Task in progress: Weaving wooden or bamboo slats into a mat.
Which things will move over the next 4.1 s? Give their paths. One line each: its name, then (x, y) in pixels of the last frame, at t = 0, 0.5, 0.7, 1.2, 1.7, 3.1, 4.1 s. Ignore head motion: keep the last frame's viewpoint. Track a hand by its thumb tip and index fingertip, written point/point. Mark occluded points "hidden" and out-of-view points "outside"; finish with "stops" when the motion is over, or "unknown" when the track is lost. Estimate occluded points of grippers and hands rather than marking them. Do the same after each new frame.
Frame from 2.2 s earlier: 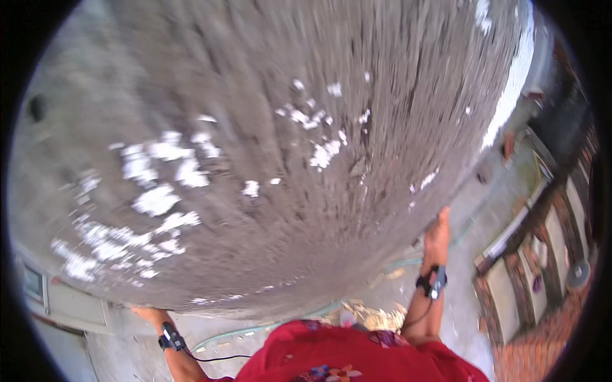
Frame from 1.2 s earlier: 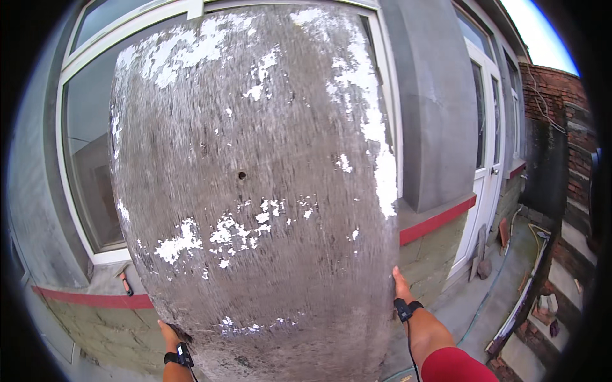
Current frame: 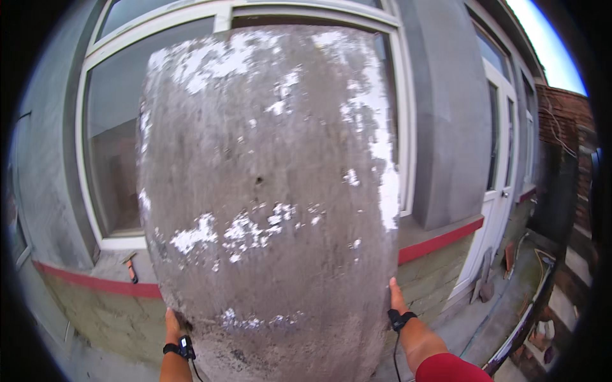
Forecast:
large weathered wooden board: (275, 253) (291, 266) (305, 277) (302, 278) (298, 284) (276, 304) (272, 307)
left hand: (169, 306)/(181, 303) (160, 292)/(170, 297) (153, 286)/(160, 291) (142, 286)/(151, 289) (154, 288)/(153, 294) (149, 308)/(148, 307) (150, 332)/(145, 329)
right hand: (393, 282)/(385, 284) (405, 251)/(402, 255) (402, 243)/(401, 249) (402, 235)/(403, 244) (412, 237)/(402, 242) (395, 252)/(390, 256) (385, 271)/(382, 273)

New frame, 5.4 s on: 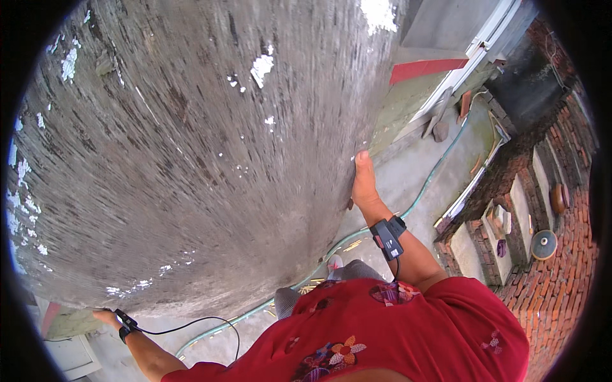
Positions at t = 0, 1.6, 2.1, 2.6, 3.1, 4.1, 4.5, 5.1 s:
large weathered wooden board: (182, 177) (201, 163) (185, 190) (185, 190) hidden hidden hidden hidden
left hand: (97, 300)/(95, 298) (112, 309)/(113, 301) (206, 371)/(217, 365) outside unknown
right hand: (361, 153)/(346, 144) (381, 126)/(372, 118) (342, 234)/(345, 243) (201, 328)/(215, 328) (142, 378)/(152, 377) unknown

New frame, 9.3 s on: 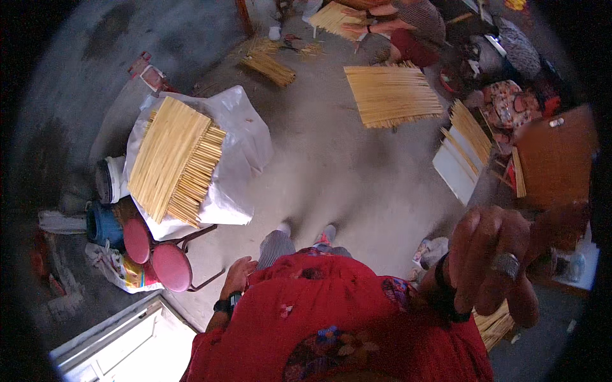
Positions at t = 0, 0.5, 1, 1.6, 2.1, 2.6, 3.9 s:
left hand: (247, 260)/(251, 260) (248, 225)/(254, 227) (246, 209)/(251, 211) (239, 217)/(246, 220) (239, 209)/(245, 210) (239, 207)/(245, 210) (236, 193)/(242, 196)

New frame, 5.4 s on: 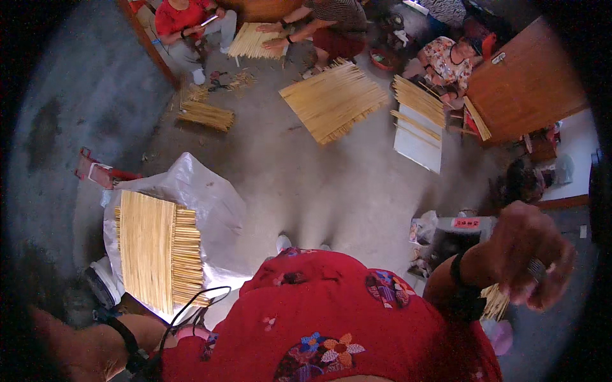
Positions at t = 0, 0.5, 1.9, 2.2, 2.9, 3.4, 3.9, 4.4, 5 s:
right hand: (545, 287)/(547, 282) (538, 292)/(534, 288) (541, 254)/(529, 255) (539, 243)/(530, 248) (462, 307)/(450, 312) (520, 273)/(505, 283) (458, 158)/(444, 171) (411, 200)/(402, 195) (420, 241)/(411, 237)

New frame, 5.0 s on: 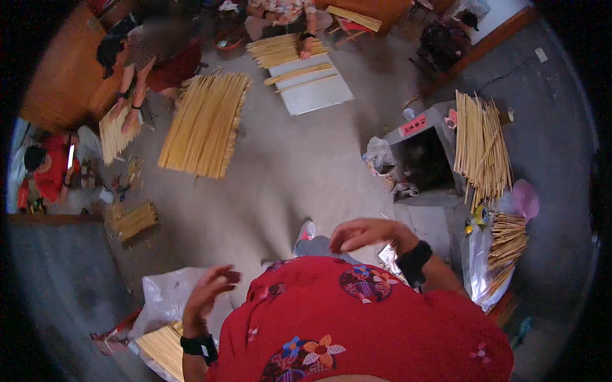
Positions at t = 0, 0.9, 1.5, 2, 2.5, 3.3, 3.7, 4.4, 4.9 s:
left hand: (224, 279)/(232, 269) (267, 96)/(277, 98) (96, 302)/(109, 303) unknown
right hand: (343, 251)/(332, 249) (372, 126)/(365, 131) (207, 121)/(215, 130) (42, 283)/(47, 293) (49, 213)/(52, 219) (542, 188)/(540, 191) (479, 220)/(471, 226) (484, 145)/(476, 149) (498, 135)/(491, 141)

